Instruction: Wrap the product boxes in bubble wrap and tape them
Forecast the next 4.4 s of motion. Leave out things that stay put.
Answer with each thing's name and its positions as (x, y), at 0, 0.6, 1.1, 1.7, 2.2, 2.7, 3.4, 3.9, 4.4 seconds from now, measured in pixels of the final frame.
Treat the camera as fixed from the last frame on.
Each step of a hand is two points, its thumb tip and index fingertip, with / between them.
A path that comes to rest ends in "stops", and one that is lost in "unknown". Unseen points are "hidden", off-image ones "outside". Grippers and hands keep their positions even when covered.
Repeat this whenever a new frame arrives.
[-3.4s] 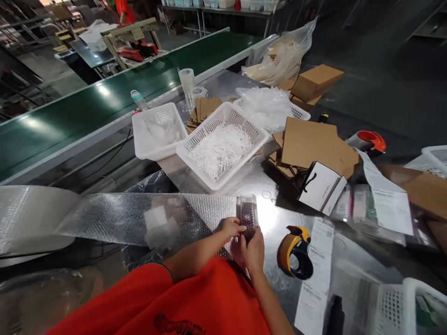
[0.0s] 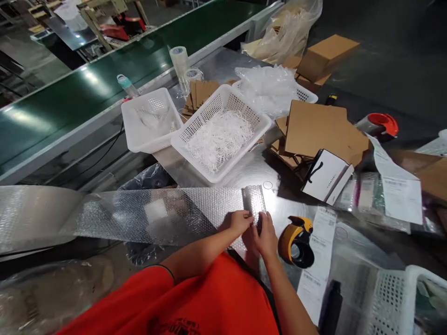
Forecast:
bubble wrap strip from roll: (161, 216) (157, 220) (158, 216) (151, 215) (148, 216) (147, 216) (136, 216) stops
black cutter: (332, 307) (345, 309) (278, 245) (231, 200) (248, 284) (356, 321) stops
left hand: (253, 218)/(254, 216) (226, 224)/(235, 215) (223, 215)/(229, 196) (221, 213)/(228, 193) (222, 215)/(228, 193) (220, 210)/(224, 198) (224, 212)/(226, 207) unknown
right hand: (255, 224)/(260, 213) (328, 297)/(347, 298) unknown

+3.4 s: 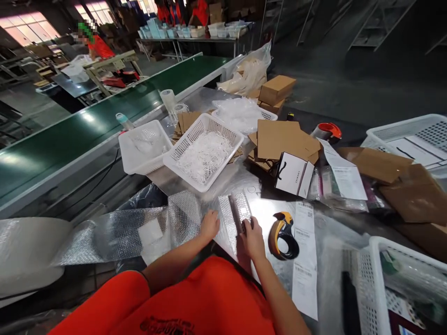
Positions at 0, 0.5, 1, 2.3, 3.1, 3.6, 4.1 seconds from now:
maroon product box in bubble wrap: (242, 218) (241, 213) (245, 220) (250, 228) (239, 214) (241, 209) (242, 205)
yellow and black tape dispenser: (283, 236) (283, 236) (283, 236) (253, 247) (250, 240) (247, 236) (245, 231)
right hand: (244, 233)/(243, 222) (243, 231)/(239, 222) (242, 238)/(241, 230) (256, 247)/(259, 260) (254, 242)/(253, 254) (252, 241)/(250, 254) (247, 239)/(245, 250)

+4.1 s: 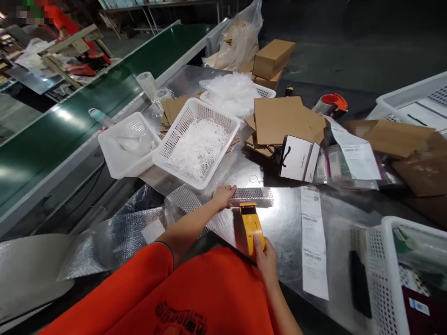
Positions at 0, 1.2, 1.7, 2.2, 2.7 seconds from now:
maroon product box in bubble wrap: (244, 196) (246, 198) (250, 217) (241, 217) (252, 245)
yellow and black tape dispenser: (252, 228) (254, 219) (264, 225) (291, 228) (279, 234)
left hand: (230, 207)/(236, 187) (257, 208)/(250, 194) (260, 213)/(253, 203) (245, 194)/(246, 204) (265, 232)/(255, 218)
right hand: (255, 237)/(253, 247) (263, 214)/(264, 224) (275, 217)/(278, 223) (294, 242)/(297, 249) (267, 229)/(270, 214)

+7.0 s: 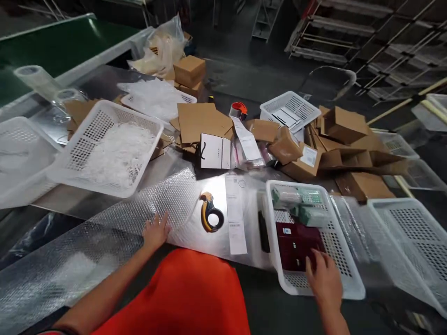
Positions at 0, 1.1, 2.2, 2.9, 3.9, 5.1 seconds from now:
maroon product box: (300, 260) (299, 261) hidden (162, 200) (166, 203) (166, 203)
bubble wrap strip from roll: (105, 237) (102, 246) (74, 259) (67, 260) (54, 267) (81, 257)
yellow and black tape dispenser: (211, 213) (211, 213) (211, 213) (211, 213) (211, 209) (253, 201)
left hand: (167, 225)/(165, 213) (158, 224)/(149, 209) (155, 224)/(148, 204) (150, 223)/(145, 203) (147, 224)/(144, 205) (154, 217)/(153, 204)
right hand: (306, 254)/(305, 246) (300, 267)/(289, 253) unknown

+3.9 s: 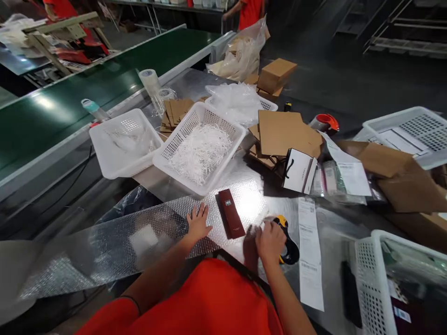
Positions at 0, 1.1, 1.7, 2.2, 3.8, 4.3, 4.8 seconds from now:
bubble wrap strip from roll: (143, 239) (161, 239) (156, 237) (145, 240) (141, 241) (151, 239) (149, 242)
yellow and black tape dispenser: (284, 240) (342, 250) stops
left hand: (209, 227)/(208, 206) (217, 223)/(215, 208) (232, 213)/(225, 211) (235, 215)/(233, 214) (231, 214)/(235, 213) (241, 212)/(237, 211) unknown
right hand: (259, 227)/(264, 223) (294, 227)/(295, 221) (259, 207)/(260, 213) (237, 217)/(234, 220) (238, 218)/(245, 208) (242, 233)/(251, 217) (244, 232)/(248, 222)

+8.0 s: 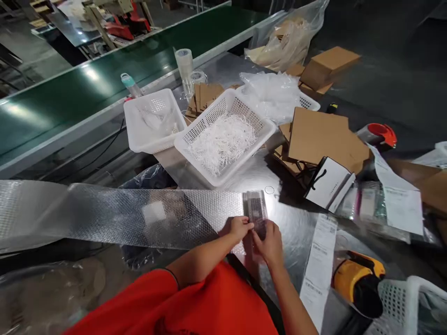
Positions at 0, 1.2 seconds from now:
right hand: (255, 230)/(262, 221) (260, 229)/(271, 216)

